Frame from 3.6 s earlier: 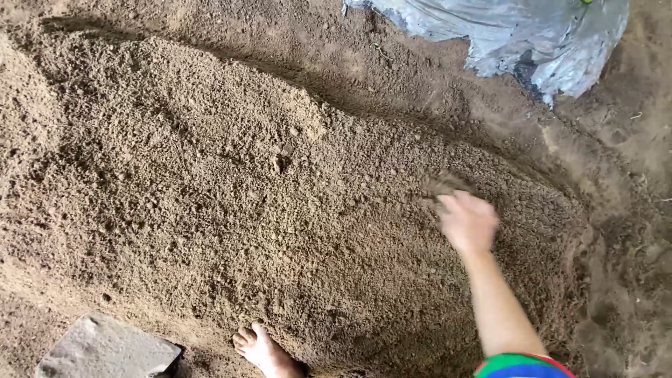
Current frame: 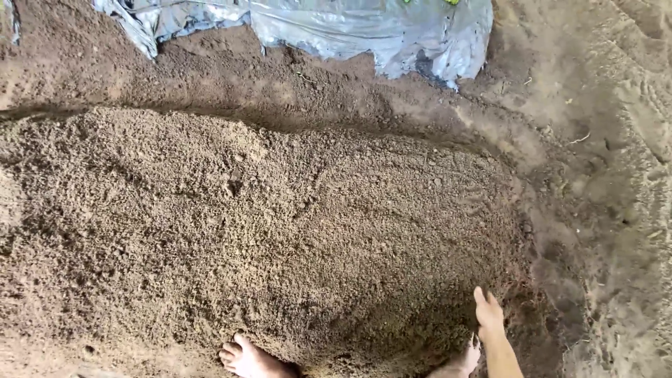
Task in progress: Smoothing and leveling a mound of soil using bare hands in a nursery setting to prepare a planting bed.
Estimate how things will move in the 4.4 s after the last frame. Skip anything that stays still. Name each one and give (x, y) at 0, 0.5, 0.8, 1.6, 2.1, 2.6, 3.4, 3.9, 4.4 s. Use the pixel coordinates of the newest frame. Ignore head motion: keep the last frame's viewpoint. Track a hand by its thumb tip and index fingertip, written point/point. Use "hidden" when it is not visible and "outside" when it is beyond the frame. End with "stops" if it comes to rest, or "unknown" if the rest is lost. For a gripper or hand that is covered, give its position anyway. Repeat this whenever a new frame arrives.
left hand: (298, 363)/(239, 344) (279, 318)/(229, 342) (294, 339)/(236, 340) (297, 353)/(229, 352) (286, 320)/(232, 344) (305, 344)/(240, 339) (254, 340)/(229, 347) (288, 331)/(240, 342) (270, 325)/(239, 341)
right hand: (479, 288)/(484, 291) (450, 240)/(446, 243) (507, 271)/(522, 278) (398, 285)/(396, 278) (433, 304)/(449, 308) (359, 282)/(361, 294) (269, 284)/(268, 279) (292, 238)/(287, 244) (345, 221)/(344, 219)

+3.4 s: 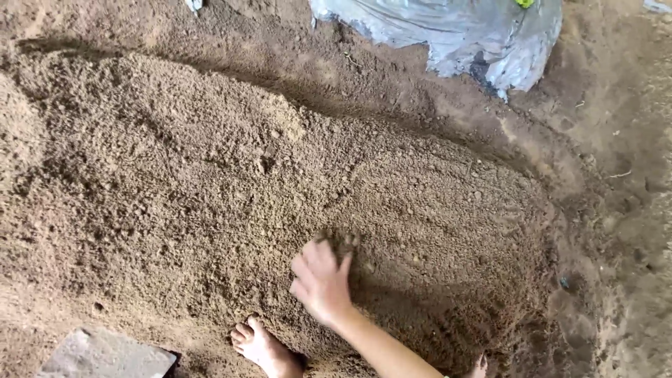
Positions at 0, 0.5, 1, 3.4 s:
left hand: (269, 330)/(241, 332) (300, 325)/(249, 327) (282, 315)/(247, 325) unknown
right hand: (300, 279)/(300, 273) (331, 235)/(324, 240) (385, 225)/(384, 222) (495, 230)/(497, 240)

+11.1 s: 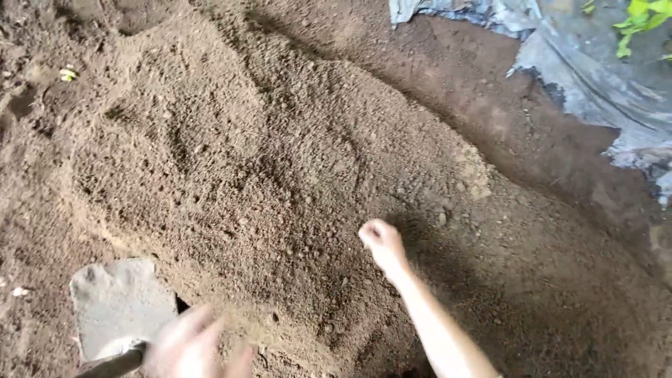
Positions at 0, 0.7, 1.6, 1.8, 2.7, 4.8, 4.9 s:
right hand: (361, 233)/(358, 235) (429, 278)/(423, 269) outside outside (497, 325)/(510, 312) (480, 315)/(498, 308) (480, 315)/(498, 309)

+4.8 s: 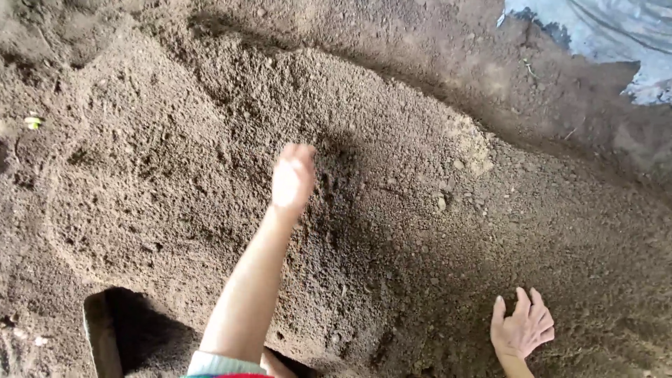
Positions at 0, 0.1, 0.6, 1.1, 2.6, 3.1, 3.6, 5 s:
left hand: (303, 159)/(305, 154) (307, 160)/(311, 155) (294, 232)/(299, 227) (199, 344)/(175, 314) (270, 221)/(273, 200) (139, 210)/(120, 186) (288, 269)/(278, 235) (253, 200)/(237, 194)

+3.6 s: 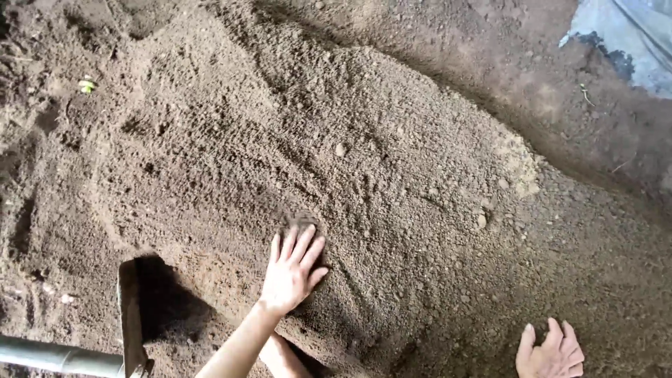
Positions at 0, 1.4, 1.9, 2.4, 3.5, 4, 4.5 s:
left hand: (324, 265)/(318, 231) (298, 192)/(284, 185) (181, 202)/(194, 200) (184, 297)/(173, 296) (296, 288)/(285, 265) (300, 289)/(278, 264) (316, 301)/(291, 271)
right hand: (529, 327)/(550, 320) (533, 326)/(552, 323) (530, 323)/(549, 320) (529, 324)/(549, 319) (357, 358)/(348, 367) (375, 246)/(375, 232) (385, 236)/(392, 222)

